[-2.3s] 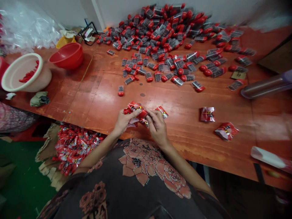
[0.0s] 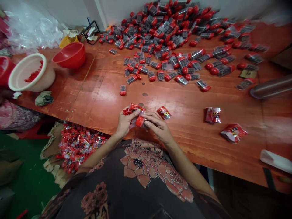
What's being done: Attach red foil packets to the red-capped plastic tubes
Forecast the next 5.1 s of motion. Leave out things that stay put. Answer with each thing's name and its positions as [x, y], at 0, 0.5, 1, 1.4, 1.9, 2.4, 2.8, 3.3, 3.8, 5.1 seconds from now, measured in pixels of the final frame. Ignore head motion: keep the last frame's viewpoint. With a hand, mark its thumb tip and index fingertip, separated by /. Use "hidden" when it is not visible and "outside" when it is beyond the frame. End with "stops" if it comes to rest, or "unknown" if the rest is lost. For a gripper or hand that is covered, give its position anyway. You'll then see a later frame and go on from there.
red-capped plastic tube: [141, 122] [147, 115] [145, 116] [145, 117] [145, 119] [150, 120] [145, 118] [150, 120] [146, 117] [146, 117]
left hand: [141, 110]/[138, 109] [137, 108]/[136, 109] [140, 109]/[138, 109] [139, 110]/[137, 110] [141, 113]/[138, 115] [145, 117]/[142, 113] [140, 110]/[139, 113] [146, 114]/[142, 114] [147, 117]/[142, 116] [148, 114]/[143, 115]
right hand: [146, 123]/[141, 116] [153, 116]/[150, 108] [150, 119]/[148, 112] [149, 120]/[147, 114] [147, 123]/[144, 115] [149, 122]/[150, 115] [149, 123]/[147, 114] [148, 122]/[151, 113] [148, 121]/[148, 118] [148, 118]/[149, 115]

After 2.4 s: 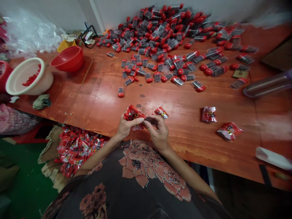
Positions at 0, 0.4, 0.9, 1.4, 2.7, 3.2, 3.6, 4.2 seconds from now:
stack of red foil packets: [132, 114] [132, 114] [132, 113] [133, 111] [135, 111] [134, 112] [131, 112] [137, 109]
red-capped plastic tube: [147, 120] [143, 119] [147, 120] [144, 118] [144, 118] [147, 110] [148, 110] [147, 115]
left hand: [142, 118]/[139, 114] [138, 111]/[137, 114] [143, 115]/[139, 115] [144, 118]/[140, 117] [145, 115]/[141, 116] [145, 112]/[141, 116] [139, 108]/[137, 110] [149, 115]/[146, 107]
right hand: [146, 123]/[147, 115] [146, 124]/[144, 114] [146, 122]/[148, 114] [145, 122]/[145, 119] [146, 118]/[147, 116] [150, 116]/[151, 114] [150, 116]/[152, 114] [147, 120]/[149, 116]

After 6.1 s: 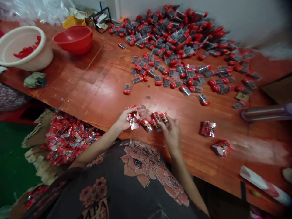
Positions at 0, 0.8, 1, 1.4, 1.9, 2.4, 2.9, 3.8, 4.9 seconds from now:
stack of red foil packets: [133, 117] [119, 111] [118, 108] [119, 107] [115, 109] [125, 111] [129, 113] [128, 108] [134, 107]
red-capped plastic tube: [127, 89] [127, 89] [127, 89] [127, 89] [127, 96] [136, 108] [145, 109] [142, 113] [146, 114]
left hand: [139, 107]/[142, 107] [123, 105]/[122, 105] [121, 101]/[122, 102] [122, 102]/[122, 102] [117, 101]/[115, 102] [127, 100]/[127, 102] [132, 101]/[132, 104] [136, 102]/[135, 105] [143, 115]/[141, 107]
right hand: [158, 121]/[159, 115] [130, 101]/[129, 98] [124, 100]/[125, 101] [124, 102]/[121, 98] [127, 98]/[123, 98] [135, 110]/[133, 101] [144, 110]/[145, 101] [143, 115]/[144, 110] [147, 116]/[150, 112]

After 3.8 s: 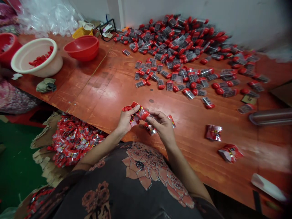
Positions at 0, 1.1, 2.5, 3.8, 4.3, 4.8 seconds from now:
stack of red foil packets: [132, 111] [138, 110] [138, 114] [128, 106] [132, 105] [133, 106]
red-capped plastic tube: [141, 83] [141, 83] [141, 83] [144, 107] [146, 107] [148, 111]
left hand: [140, 105]/[139, 108] [147, 118]/[145, 110] [142, 110]/[140, 104] [133, 98]/[132, 100] [139, 102]/[137, 101] [143, 107]/[138, 100]
right hand: [147, 117]/[148, 113] [151, 119]/[153, 115] [151, 115]/[153, 108] [143, 108]/[143, 98] [145, 112]/[145, 100] [148, 114]/[148, 109]

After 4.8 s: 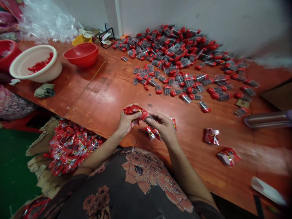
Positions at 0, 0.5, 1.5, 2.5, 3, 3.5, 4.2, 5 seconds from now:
stack of red foil packets: [133, 111] [134, 112] [138, 113] [130, 117] [123, 100] [136, 103] [127, 98] [142, 104]
red-capped plastic tube: [147, 116] [149, 118] [149, 122] [158, 123] stops
red-capped plastic tube: hidden hidden hidden [147, 87] [139, 103] [145, 104] [136, 97] [152, 107]
left hand: [142, 112]/[137, 105] [145, 116]/[140, 107] [149, 119]/[143, 116] [132, 113]/[132, 110] [131, 99]/[129, 97] [144, 108]/[143, 106] [135, 101]/[133, 102] [152, 110]/[149, 108]
right hand: [147, 119]/[147, 114] [147, 121]/[148, 115] [150, 127]/[151, 116] [146, 93]/[148, 89] [148, 101]/[147, 100] [156, 101]/[155, 99] [155, 76]/[154, 78] [156, 96]/[155, 101]

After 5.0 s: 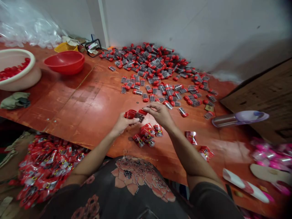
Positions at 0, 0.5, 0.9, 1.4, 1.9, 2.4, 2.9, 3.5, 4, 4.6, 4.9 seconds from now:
stack of red foil packets: [130, 114] [134, 120] [137, 122] [134, 124] [128, 130] [131, 132] [134, 133] [132, 131] [128, 127] stops
red-capped plastic tube: [141, 116] [145, 122] [151, 123] [149, 130] [143, 131] [144, 130] [149, 130] [146, 129] [140, 135] [139, 135] [140, 138]
left hand: [140, 119]/[138, 117] [145, 126]/[141, 123] [150, 129]/[145, 126] [143, 126]/[144, 124] [134, 124]/[133, 125] [136, 131]/[135, 128] [134, 131]/[136, 128] [137, 131]/[136, 130] [134, 123]/[132, 125] [135, 123]/[133, 125] [136, 126]/[134, 127]
right hand: [143, 107]/[143, 111] [160, 115]/[153, 111] [148, 127]/[157, 109] [144, 136]/[150, 121] [136, 136]/[143, 122] [138, 131]/[144, 119] [141, 130]/[150, 121] [139, 132]/[145, 118] [140, 138]/[141, 131] [140, 137]/[139, 131] [139, 140]/[138, 133]

